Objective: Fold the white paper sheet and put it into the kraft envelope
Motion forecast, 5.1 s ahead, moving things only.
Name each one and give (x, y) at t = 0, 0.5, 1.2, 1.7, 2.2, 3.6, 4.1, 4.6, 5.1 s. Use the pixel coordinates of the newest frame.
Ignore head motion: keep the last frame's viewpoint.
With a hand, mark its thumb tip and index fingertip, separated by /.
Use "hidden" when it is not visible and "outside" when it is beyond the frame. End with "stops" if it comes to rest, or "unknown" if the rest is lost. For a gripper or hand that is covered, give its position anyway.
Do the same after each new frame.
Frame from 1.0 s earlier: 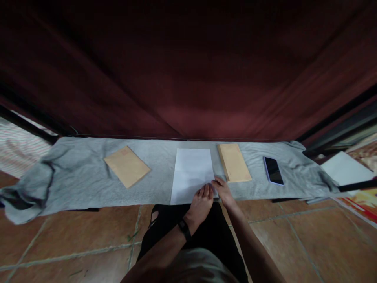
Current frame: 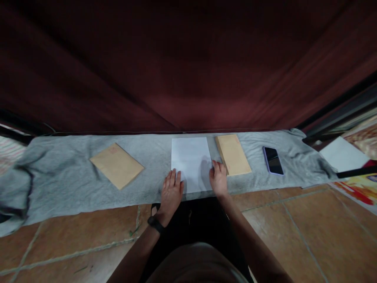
left hand: (182, 183)/(180, 173) (202, 173)/(203, 162) (192, 148)/(190, 140) (202, 148)/(203, 141) (188, 171)/(188, 161) (191, 183)/(189, 171) (196, 166)/(191, 155) (192, 158)/(187, 148) (202, 149)/(203, 142)
right hand: (211, 171)/(211, 162) (198, 181)/(197, 170) (197, 181)/(197, 168) (196, 180)/(197, 168) (198, 177)/(197, 167) (201, 173)/(205, 162) stops

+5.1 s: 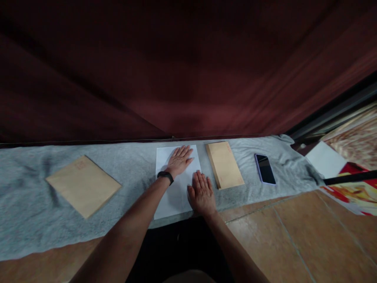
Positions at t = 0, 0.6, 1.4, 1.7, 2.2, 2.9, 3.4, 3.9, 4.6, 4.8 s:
white paper sheet: (177, 178) (177, 178) (177, 178) (178, 178) (180, 178) (181, 193) (180, 196) (181, 184) (180, 180) (180, 179)
left hand: (191, 159)/(193, 150) (176, 184)/(174, 170) (173, 194)/(171, 179) (174, 210)/(173, 193) (163, 217)/(166, 201) (154, 240)/(166, 229) (151, 219)/(163, 213) (157, 194)/(157, 199) (159, 183)/(156, 185) (159, 182)/(156, 185)
right hand: (191, 187)/(195, 174) (189, 181)/(192, 168) (184, 188)/(186, 175) (192, 199)/(193, 185) (202, 207)/(202, 193) (212, 212)/(203, 205) (207, 212)/(202, 211) (204, 189)/(203, 194) (202, 179)/(204, 181) (202, 179)/(205, 178)

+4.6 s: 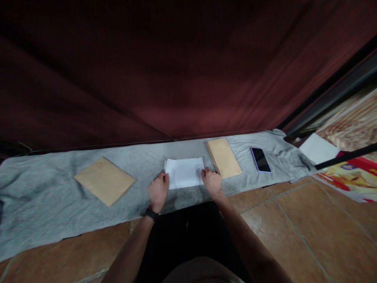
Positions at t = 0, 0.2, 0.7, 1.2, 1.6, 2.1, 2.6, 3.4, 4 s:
left hand: (167, 176)/(165, 179) (167, 175)/(165, 178) (168, 175)/(165, 177) (168, 175)/(165, 174) (193, 172)/(190, 163) (177, 174)/(172, 164) (177, 174)/(173, 164) (176, 174)/(171, 166) (173, 180)/(169, 170)
right hand: (204, 171)/(206, 173) (204, 171)/(206, 171) (185, 176)/(187, 164) (185, 178)/(187, 167) (189, 180)/(187, 168) (187, 175)/(188, 166) (187, 170)/(190, 160) (202, 173)/(204, 167) (204, 176)/(203, 178)

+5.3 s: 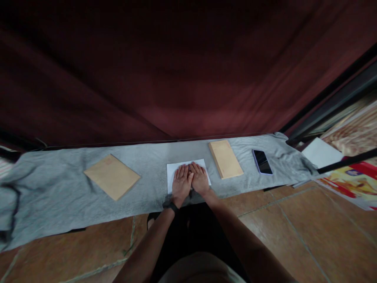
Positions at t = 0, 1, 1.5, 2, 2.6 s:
white paper sheet: (187, 175) (187, 175) (191, 175) (193, 169) (188, 175)
left hand: (192, 175)/(189, 167) (173, 181)/(167, 171) (180, 177)/(176, 171) unknown
right hand: (191, 174)/(190, 166) (200, 176)/(202, 166) (195, 186)/(192, 174) (199, 173)/(195, 172) (200, 175)/(196, 169)

